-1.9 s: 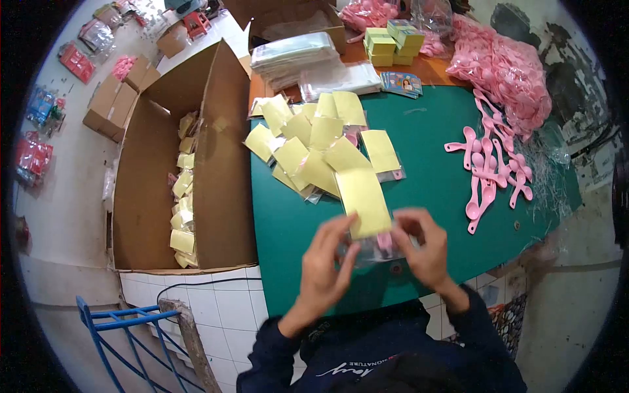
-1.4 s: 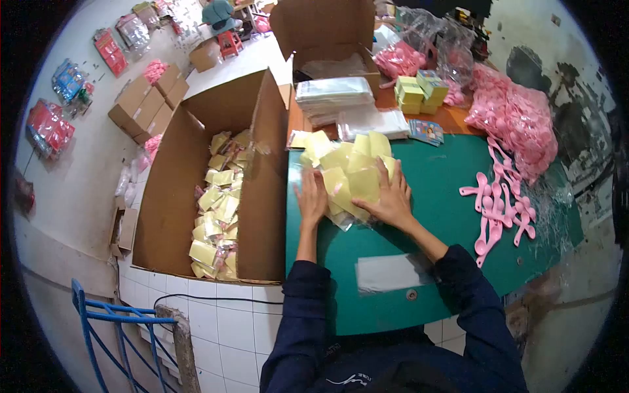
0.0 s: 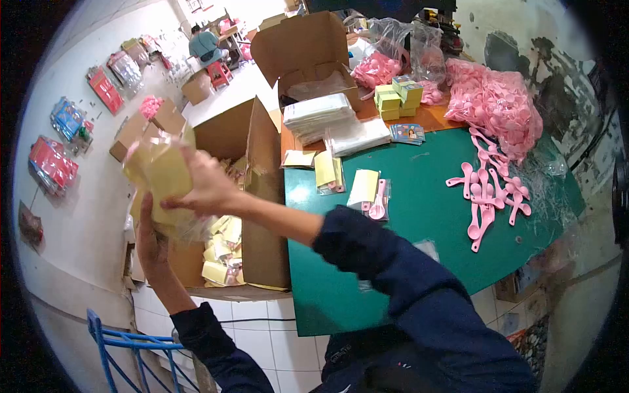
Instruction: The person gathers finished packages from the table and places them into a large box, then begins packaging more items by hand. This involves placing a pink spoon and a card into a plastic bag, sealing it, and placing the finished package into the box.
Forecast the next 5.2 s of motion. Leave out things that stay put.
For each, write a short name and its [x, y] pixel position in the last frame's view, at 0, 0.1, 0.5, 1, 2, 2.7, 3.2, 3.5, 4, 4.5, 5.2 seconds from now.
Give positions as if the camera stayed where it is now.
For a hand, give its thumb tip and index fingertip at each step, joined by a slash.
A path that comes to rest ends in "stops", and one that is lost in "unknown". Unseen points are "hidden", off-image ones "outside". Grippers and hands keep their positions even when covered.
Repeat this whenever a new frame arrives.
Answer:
large bunch of yellow spoon packages: [165, 185] [170, 202] hidden hidden hidden hidden hidden hidden hidden hidden hidden
small bunch of yellow spoon packages: [339, 179] [339, 179] [339, 179] [338, 172] [330, 190] [185, 190] [224, 239] [224, 239] [224, 239] [224, 239] hidden
handful of pink spoons: [484, 147] [484, 147] [484, 147] [484, 147] [484, 147] [484, 147] [480, 141] [479, 143] [483, 130] [486, 149] [466, 176]
left hand: [145, 196]/[153, 184] [153, 209]/[160, 200] [258, 232]/[240, 203] [315, 161]/[313, 157] [328, 197]/[323, 186] [288, 197]/[294, 191] [290, 189]/[295, 187] stops
right hand: [164, 209]/[180, 140] [169, 217]/[178, 158] [355, 207]/[361, 182] [359, 190]/[362, 153] [328, 191]/[326, 179] [192, 151]/[208, 158] [481, 131]/[482, 131] [483, 126]/[485, 126] [481, 131]/[483, 131] [484, 166]/[490, 168] [468, 199]/[470, 190]

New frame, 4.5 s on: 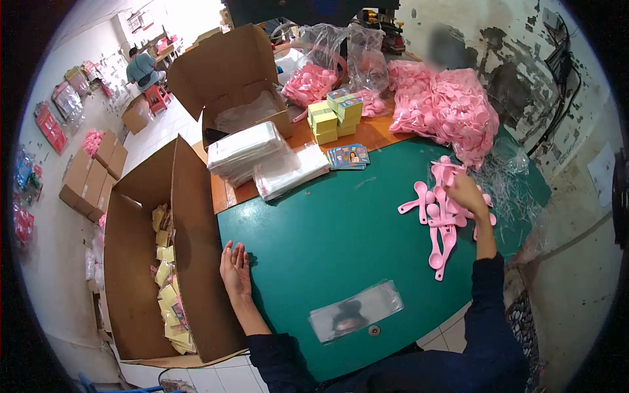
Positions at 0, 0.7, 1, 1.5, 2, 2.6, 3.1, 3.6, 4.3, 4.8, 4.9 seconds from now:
handful of pink spoons: [445, 179] [419, 220] [410, 208] stops
pink plastic spoon: hidden [423, 230] [427, 232] [429, 230] [409, 289] [387, 281] [369, 265] [313, 268] [315, 276] [325, 287] [326, 284]
clear plastic bag: [356, 311] [356, 311] [356, 311] [358, 308] [356, 310] [358, 305] [366, 259] [322, 248] [325, 261] [336, 273] [335, 271]
picture card with yellow back: hidden hidden hidden hidden hidden hidden [345, 166] [347, 156] [349, 239] [344, 263] [340, 264]
left hand: [226, 248]/[230, 241] [229, 248]/[233, 241] [348, 282]/[344, 273] [369, 296]/[368, 292] [363, 294]/[358, 291] [360, 290]/[356, 274] [358, 253]/[374, 257] [297, 235]/[322, 235] [315, 241]/[329, 247] [339, 255]/[331, 249] [339, 254]/[325, 249]
right hand: [441, 185]/[447, 185] [426, 228]/[427, 216] [433, 233]/[435, 222] [449, 233]/[443, 224] [420, 275]/[423, 261] [406, 273]/[413, 260] [389, 247]/[392, 235] [356, 154]/[368, 145] [367, 231]/[367, 227] [355, 261]/[354, 256] [352, 263]/[355, 260]

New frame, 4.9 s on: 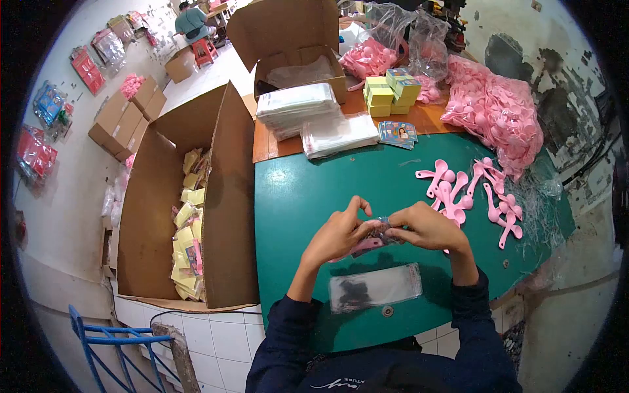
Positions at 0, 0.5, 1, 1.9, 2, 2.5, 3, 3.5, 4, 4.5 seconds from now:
pink plastic spoon: [358, 250] [354, 235] [349, 238] [362, 241] [373, 231] [380, 215] [365, 242] [360, 237] hidden hidden
clear plastic bag: [368, 241] [364, 224] [361, 228] [370, 231] [377, 221] [380, 207] [356, 239] [352, 235] stops
picture card with yellow back: [378, 231] [370, 219] [365, 222] [368, 221] [374, 213] [373, 200] [354, 227] stops
left hand: [378, 221]/[365, 214] [355, 215]/[352, 216] [351, 216]/[348, 218] [360, 225]/[358, 217] [353, 225]/[353, 207] [350, 206]/[344, 183] [347, 256]/[338, 233] [336, 255]/[330, 233] [340, 253]/[339, 234] [345, 254]/[334, 228]
right hand: [389, 234]/[391, 231] [392, 212]/[391, 214] [395, 206]/[399, 204] [389, 221]/[389, 214] [396, 210]/[400, 204] [393, 205]/[404, 202] [369, 267]/[361, 247] [364, 257]/[365, 243] [351, 273]/[352, 262] [357, 273]/[358, 269]

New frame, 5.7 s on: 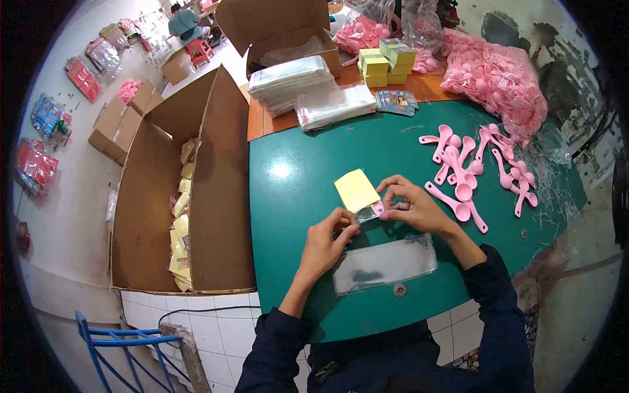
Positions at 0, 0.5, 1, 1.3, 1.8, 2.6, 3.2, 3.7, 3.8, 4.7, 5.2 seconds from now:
pink plastic spoon: [371, 199] [368, 203] [366, 204] [366, 204] [363, 202] [295, 174] stops
clear plastic bag: [360, 196] [353, 196] [352, 197] [351, 197] [349, 195] [282, 175] stops
picture card with yellow back: [357, 191] [350, 191] [349, 192] [348, 192] [346, 190] [278, 172] stops
pink plastic spoon: [448, 200] [448, 200] [448, 200] [448, 200] [448, 200] [430, 187] [424, 192] [412, 188] [411, 192] [404, 203] [407, 199]
clear plastic bag: [385, 264] [385, 264] [385, 264] [385, 264] [385, 264] [389, 260] [386, 262] [379, 252] [378, 252] [375, 248] [401, 207]
left hand: [356, 226]/[353, 223] [355, 223]/[349, 226] [353, 226]/[343, 221] [352, 225]/[345, 214] [346, 228]/[336, 200] [400, 249]/[400, 240] [390, 232]/[386, 227] [378, 222]/[369, 206] [377, 218]/[369, 206] [377, 220]/[379, 211] [383, 198]/[391, 195]
right hand: [383, 218]/[386, 209] [376, 204]/[381, 204] [374, 203]/[375, 201] [373, 205]/[369, 192] [377, 201]/[377, 192] [428, 164]/[431, 162] [429, 163]/[426, 161] [430, 159]/[428, 159] [425, 165]/[424, 163] [411, 176]/[412, 175] [416, 172]/[427, 160]

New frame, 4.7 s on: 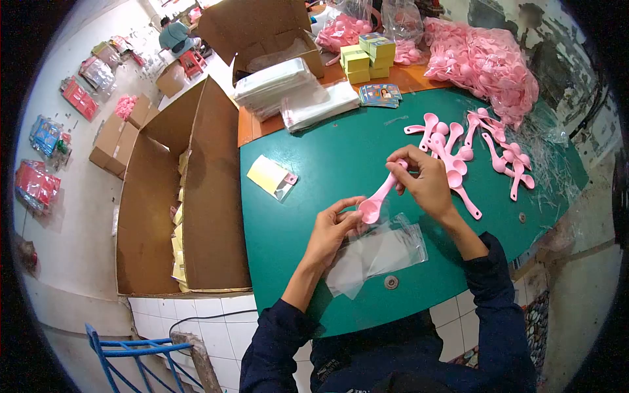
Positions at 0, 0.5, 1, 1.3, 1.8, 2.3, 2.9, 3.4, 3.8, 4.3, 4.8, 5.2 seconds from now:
pink plastic spoon: [382, 193] [385, 188] [314, 176] [305, 180] [314, 198] [319, 204] [330, 212] [331, 214] [335, 218] [343, 222] [357, 209] [359, 200]
clear plastic bag: [362, 241] [381, 198] [315, 157] [312, 160] [323, 176] [330, 183] [344, 196] [347, 198] [350, 205] [355, 208] [370, 195] [363, 189]
picture card with yellow back: hidden [382, 95] [380, 95] [382, 88] [374, 133] [381, 133] [372, 173] [376, 180] [377, 191] [364, 197] [371, 190] [359, 183]
blue picture card: hidden hidden [379, 96] [378, 90] [365, 146] [379, 177] stops
left hand: [361, 212]/[364, 204] [363, 189]/[374, 187] [292, 140]/[309, 137] [290, 144]/[307, 143] [311, 155]/[327, 160] [324, 165]/[336, 172] [344, 176]/[351, 178] [351, 183]/[352, 191] [357, 190]/[358, 195] [364, 193]/[365, 192] [340, 194]/[334, 178] [338, 193]/[334, 172]
right hand: [389, 165]/[391, 164] [393, 160]/[405, 148] [391, 86]/[403, 89] [396, 88]/[400, 87] [397, 121]/[393, 118] [403, 129]/[400, 115] [388, 165]/[387, 155] [390, 177]/[395, 166] [393, 190]/[395, 181] [379, 202]/[381, 190] [383, 193]/[389, 185] [380, 180]/[391, 183]

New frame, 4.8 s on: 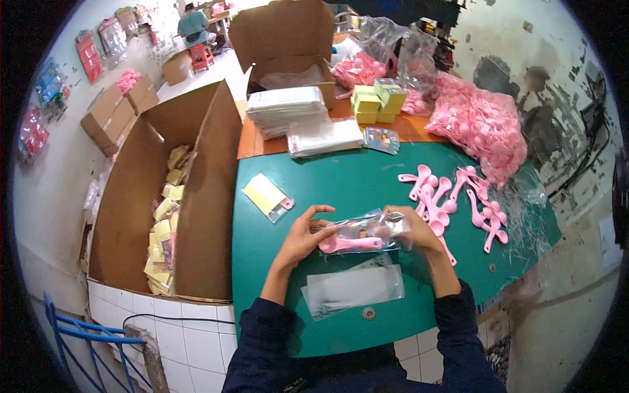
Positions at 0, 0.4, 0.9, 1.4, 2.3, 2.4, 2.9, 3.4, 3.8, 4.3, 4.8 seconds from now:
pink plastic spoon: [351, 244] [353, 236] [359, 237] hidden hidden hidden [363, 241] [363, 237] [366, 238] [363, 243] [345, 236]
clear plastic bag: [364, 233] [358, 227] [366, 228] [357, 219] [354, 218] [354, 218] [354, 227] [355, 224] [352, 224] [349, 226] [335, 218]
picture card with yellow back: [366, 229] [357, 222] [358, 222] [357, 208] [355, 213] [354, 213] [355, 219] [355, 216] [350, 221] [348, 224] [335, 215]
left hand: [337, 227]/[332, 211] [336, 227]/[334, 206] [340, 233]/[339, 213] [330, 236]/[324, 220] [338, 246]/[330, 227] [338, 244]/[330, 225] [341, 246]/[347, 242] [343, 245]/[346, 240] [346, 247]/[340, 245] [343, 246]/[335, 243] [324, 234]/[322, 217]
right hand: [377, 233]/[382, 227] [375, 221]/[383, 225] [376, 225]/[385, 226] [358, 247]/[355, 231] [343, 264]/[346, 256] [344, 269]/[345, 258] [493, 191]/[497, 182] [367, 251]/[370, 240] [371, 240]/[372, 243] [367, 240]/[373, 237] [389, 225]/[394, 213]

